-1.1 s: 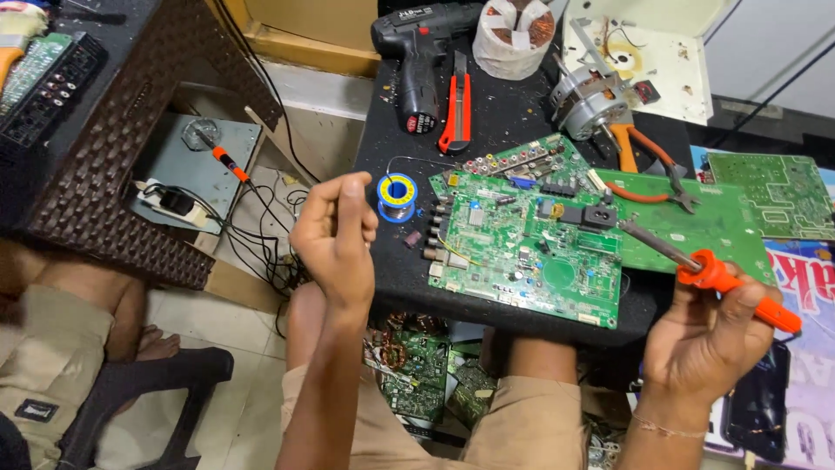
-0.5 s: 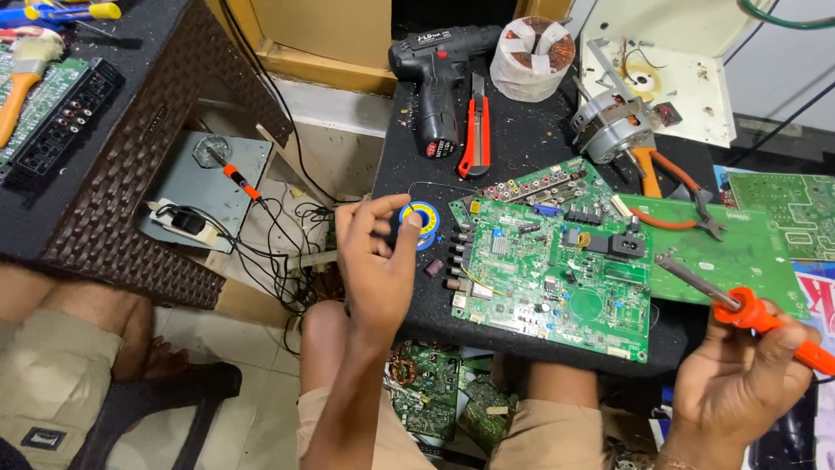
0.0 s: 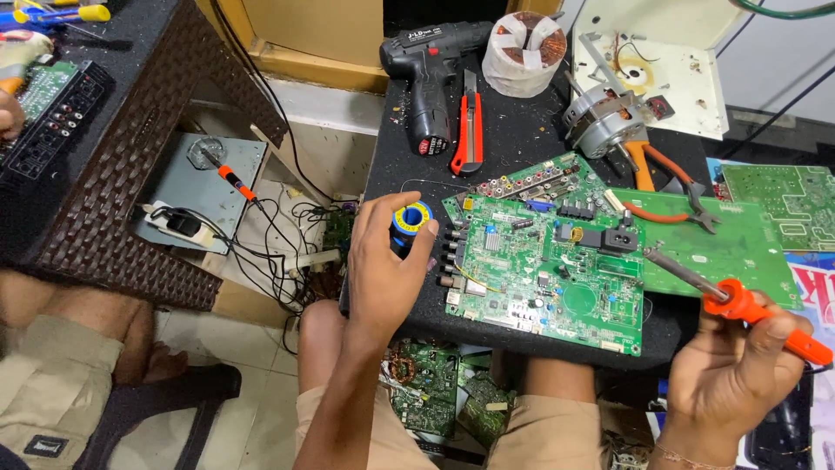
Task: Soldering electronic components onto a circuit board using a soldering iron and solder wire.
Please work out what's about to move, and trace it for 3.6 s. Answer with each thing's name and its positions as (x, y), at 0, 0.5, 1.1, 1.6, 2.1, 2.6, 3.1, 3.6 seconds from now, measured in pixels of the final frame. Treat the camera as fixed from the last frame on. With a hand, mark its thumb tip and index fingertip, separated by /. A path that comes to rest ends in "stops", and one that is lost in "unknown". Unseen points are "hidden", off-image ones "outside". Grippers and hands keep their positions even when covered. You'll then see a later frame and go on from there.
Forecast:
blue and yellow solder wire spool: (411, 225) (415, 205) (424, 200) stops
green circuit board with ports and black power socket: (545, 272) (545, 272) (545, 272) (545, 272) (551, 273) (568, 268) (582, 273) (583, 275)
left hand: (428, 223)/(418, 199) (437, 212)/(425, 182) (444, 249)/(454, 237) (438, 250)/(451, 236) (458, 253)/(455, 246) (481, 246)/(475, 239) (472, 254)/(483, 229) (468, 287)/(471, 260)

